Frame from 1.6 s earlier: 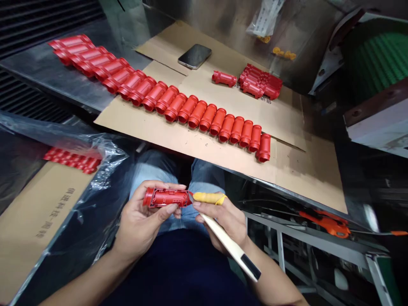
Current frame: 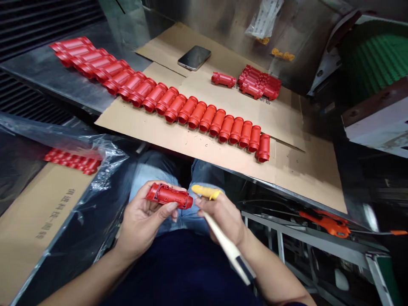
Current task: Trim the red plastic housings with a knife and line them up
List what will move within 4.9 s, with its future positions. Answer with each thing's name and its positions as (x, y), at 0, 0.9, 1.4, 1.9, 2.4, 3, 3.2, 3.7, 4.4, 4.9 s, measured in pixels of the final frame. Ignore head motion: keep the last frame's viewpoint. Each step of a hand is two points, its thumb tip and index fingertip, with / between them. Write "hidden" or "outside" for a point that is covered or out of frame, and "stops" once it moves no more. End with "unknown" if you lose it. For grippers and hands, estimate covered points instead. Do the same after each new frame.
cream utility knife: (226, 245) (220, 248) (216, 250) (211, 270) (235, 234) (224, 231) (227, 229) (229, 189) (257, 199) (246, 193)
red plastic housing: (170, 196) (179, 206) (180, 205) (180, 202) (177, 200) (180, 201) (181, 202) (175, 213) (192, 188) (190, 187)
left hand: (177, 199)/(169, 188) (182, 191)/(195, 188) (182, 191)/(194, 188) (183, 189)/(189, 184) (177, 188)/(185, 176) (180, 203)/(176, 180) (181, 204)/(178, 179) (178, 195)/(191, 182) (180, 175)/(200, 178) (180, 176)/(192, 191)

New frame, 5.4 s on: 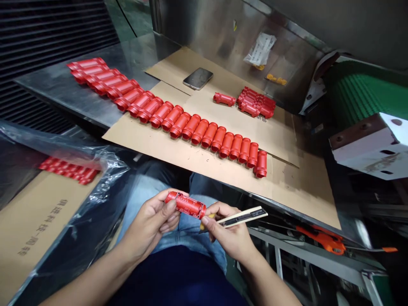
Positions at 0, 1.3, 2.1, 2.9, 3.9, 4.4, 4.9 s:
cream utility knife: (237, 219) (227, 253) (231, 255) (227, 249) (241, 228) (275, 229) (303, 174)
red plastic housing: (186, 205) (182, 214) (183, 215) (181, 214) (186, 216) (187, 207) (282, 174)
left hand: (179, 196)/(188, 197) (181, 203)/(182, 206) (180, 203)/(180, 206) (182, 204)/(180, 207) (182, 200)/(181, 208) (179, 194)/(184, 200) (239, 186)/(237, 181)
right hand: (200, 217)/(202, 222) (197, 232)/(193, 218) (202, 232)/(196, 218) (198, 233)/(193, 218) (211, 221)/(206, 212) (236, 219)/(227, 228) (276, 172)/(273, 177)

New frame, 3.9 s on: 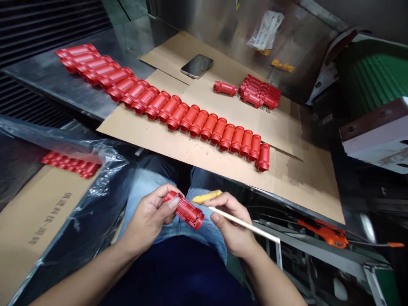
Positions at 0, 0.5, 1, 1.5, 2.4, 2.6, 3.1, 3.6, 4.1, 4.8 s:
cream utility knife: (241, 223) (276, 224) (309, 168) (327, 181) (237, 216) (233, 215) (230, 208) (236, 247) (238, 248) (229, 256)
red plastic housing: (185, 210) (186, 201) (286, 167) (272, 161) stops
red plastic housing: (225, 88) (225, 88) (225, 88) (228, 86) (192, 205) (194, 200) (179, 201) (180, 197) (180, 193) (180, 197)
left hand: (180, 195)/(179, 202) (177, 188)/(183, 194) (239, 180)/(237, 175) (234, 86)/(230, 77) (176, 194)/(175, 205) (179, 206)/(176, 197) (185, 202)/(178, 185) (179, 189)/(182, 187) (179, 190)/(176, 178) (178, 193)/(177, 179)
right hand: (209, 216)/(205, 206) (236, 213)/(227, 223) (279, 165)/(276, 170) (314, 168)/(297, 167) (209, 208)/(209, 216) (209, 204)/(208, 213) (209, 200)/(205, 214) (207, 224)/(205, 215) (203, 228)/(200, 222) (195, 238)/(190, 227)

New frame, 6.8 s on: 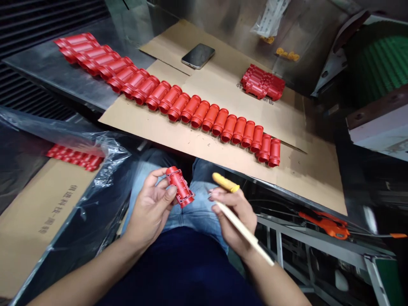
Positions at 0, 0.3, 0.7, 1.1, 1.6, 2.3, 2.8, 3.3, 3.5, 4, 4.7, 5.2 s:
cream utility knife: (242, 229) (230, 245) (229, 246) (231, 245) (234, 231) (234, 238) (232, 246) (222, 249) (221, 249) (222, 248) (239, 230) (222, 238)
red plastic housing: (180, 186) (175, 188) (174, 190) (172, 191) (178, 188) (173, 187) (178, 198) (184, 203) (184, 203) (184, 203) (184, 194) (184, 197)
left hand: (179, 183)/(173, 172) (178, 190)/(164, 179) (178, 193)/(162, 181) (177, 196)/(157, 185) (179, 185)/(170, 175) (174, 190)/(163, 176) (182, 186)/(191, 179) (187, 192)/(198, 189) (187, 192)/(198, 189) (188, 191)/(197, 189) (186, 185)/(187, 178) (189, 201)/(181, 196)
right hand: (215, 203)/(214, 196) (201, 218)/(198, 205) (201, 218)/(197, 204) (203, 217)/(199, 208) (203, 209)/(200, 205) (207, 211)/(203, 202) (194, 233)/(187, 224) (184, 236)/(173, 229) (183, 239)/(173, 230) (186, 234)/(179, 229) (203, 222)/(202, 217) (196, 214)/(191, 203)

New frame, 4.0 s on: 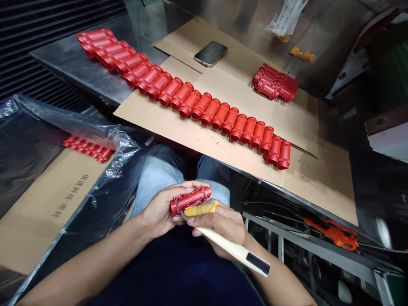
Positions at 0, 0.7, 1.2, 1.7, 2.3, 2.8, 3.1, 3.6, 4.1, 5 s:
cream utility knife: (228, 247) (247, 230) (229, 237) (234, 239) (231, 240) (268, 207) (240, 192) (247, 245) (228, 245) (232, 275)
red plastic housing: (191, 199) (191, 191) (191, 193) (193, 195) (193, 194) (194, 201) (189, 193) (185, 184) (191, 199) (192, 199)
left hand: (195, 188)/(204, 186) (193, 181)/(195, 175) (196, 198)/(189, 192) (197, 197)/(188, 191) (197, 198)/(190, 193) (193, 194)/(193, 181) (176, 195)/(196, 181) (188, 183)/(187, 172) (194, 188)/(205, 186) (196, 187)/(205, 187)
right hand: (193, 229)/(187, 224) (210, 219)/(209, 214) (203, 211)/(200, 199) (207, 213)/(203, 202) (205, 212)/(200, 203) (229, 187)/(226, 187) (205, 189)/(210, 199) (208, 227)/(201, 216) (192, 230)/(186, 218) (177, 278)/(181, 268)

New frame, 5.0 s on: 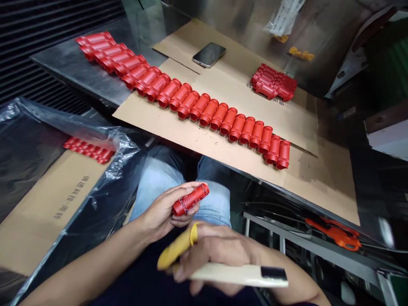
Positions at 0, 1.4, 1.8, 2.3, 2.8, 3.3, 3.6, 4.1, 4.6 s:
cream utility knife: (231, 275) (241, 235) (233, 247) (232, 235) (233, 244) (235, 242) (249, 227) (243, 234) (244, 235)
red plastic housing: (191, 199) (180, 190) (187, 188) (182, 190) (181, 194) (181, 195) (183, 190) stops
left hand: (195, 187)/(205, 187) (188, 194)/(177, 180) (192, 186)/(190, 186) (191, 197)/(177, 182) (193, 200)/(179, 187) (194, 201)/(178, 187) (189, 193)/(180, 181) (191, 198)/(183, 183) (188, 196)/(184, 182)
right hand: (175, 278)/(180, 268) (210, 211)/(208, 202) (206, 214)/(198, 208) (212, 205)/(208, 192) (209, 212)/(206, 198) (210, 209)/(205, 199) (223, 196)/(221, 188) (212, 215)/(206, 204) (213, 216)/(208, 206)

